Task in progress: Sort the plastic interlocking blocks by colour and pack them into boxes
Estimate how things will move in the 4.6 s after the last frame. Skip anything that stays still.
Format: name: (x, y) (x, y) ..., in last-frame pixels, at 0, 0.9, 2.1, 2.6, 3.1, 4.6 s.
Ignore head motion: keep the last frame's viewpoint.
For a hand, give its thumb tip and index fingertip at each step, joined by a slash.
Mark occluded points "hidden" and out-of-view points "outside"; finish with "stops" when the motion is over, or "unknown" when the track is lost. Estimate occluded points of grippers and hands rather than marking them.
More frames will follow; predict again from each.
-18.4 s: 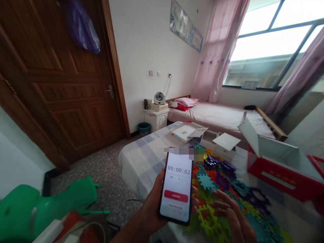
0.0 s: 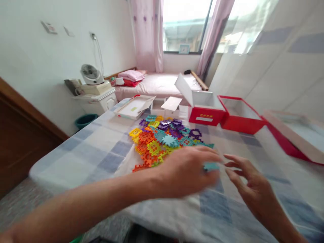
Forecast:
teal interlocking block: hidden (223, 141) (238, 144) (254, 147) (274, 150) (274, 150)
teal solid square block: (213, 169) (213, 169) (213, 169) (213, 169) (213, 165) (185, 146)
light blue gear block: (169, 140) (169, 140) (169, 140) (169, 140) (169, 140) (182, 137)
teal interlocking block: (160, 136) (160, 136) (160, 136) (160, 136) (160, 136) (170, 133)
left hand: (197, 153)/(203, 148) (148, 126)/(151, 125) (147, 127)/(150, 128) (148, 126)/(151, 127) (149, 126)/(152, 128) (168, 132)/(168, 132)
right hand: (229, 167)/(224, 157) (226, 143)/(220, 139) (235, 144)/(231, 142) (250, 153)/(249, 147) (216, 171)/(213, 162) (183, 138)/(185, 139)

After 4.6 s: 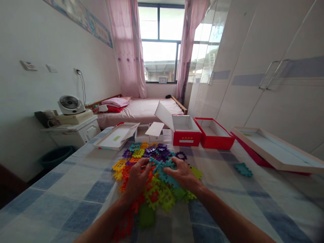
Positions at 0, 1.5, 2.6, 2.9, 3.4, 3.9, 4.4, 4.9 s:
teal solid square block: (170, 178) (235, 175) hidden hidden hidden hidden hidden hidden
teal window square block: hidden (174, 162) (170, 167) (223, 160) hidden hidden hidden hidden
teal interlocking block: (172, 157) (172, 157) (172, 157) (172, 157) (172, 157) (179, 150) (175, 154) (162, 153)
left hand: (152, 164)/(153, 163) (150, 167)/(151, 167) (155, 173)/(158, 170) (138, 159)/(141, 157) (139, 159)/(140, 158) (141, 159)/(145, 162) stops
right hand: (168, 168)/(170, 168) (176, 161)/(176, 163) (176, 170)/(172, 166) (223, 160)/(221, 160) (175, 158)/(175, 154) (181, 150)/(177, 153) (179, 155)/(176, 158) (165, 154)/(159, 149)

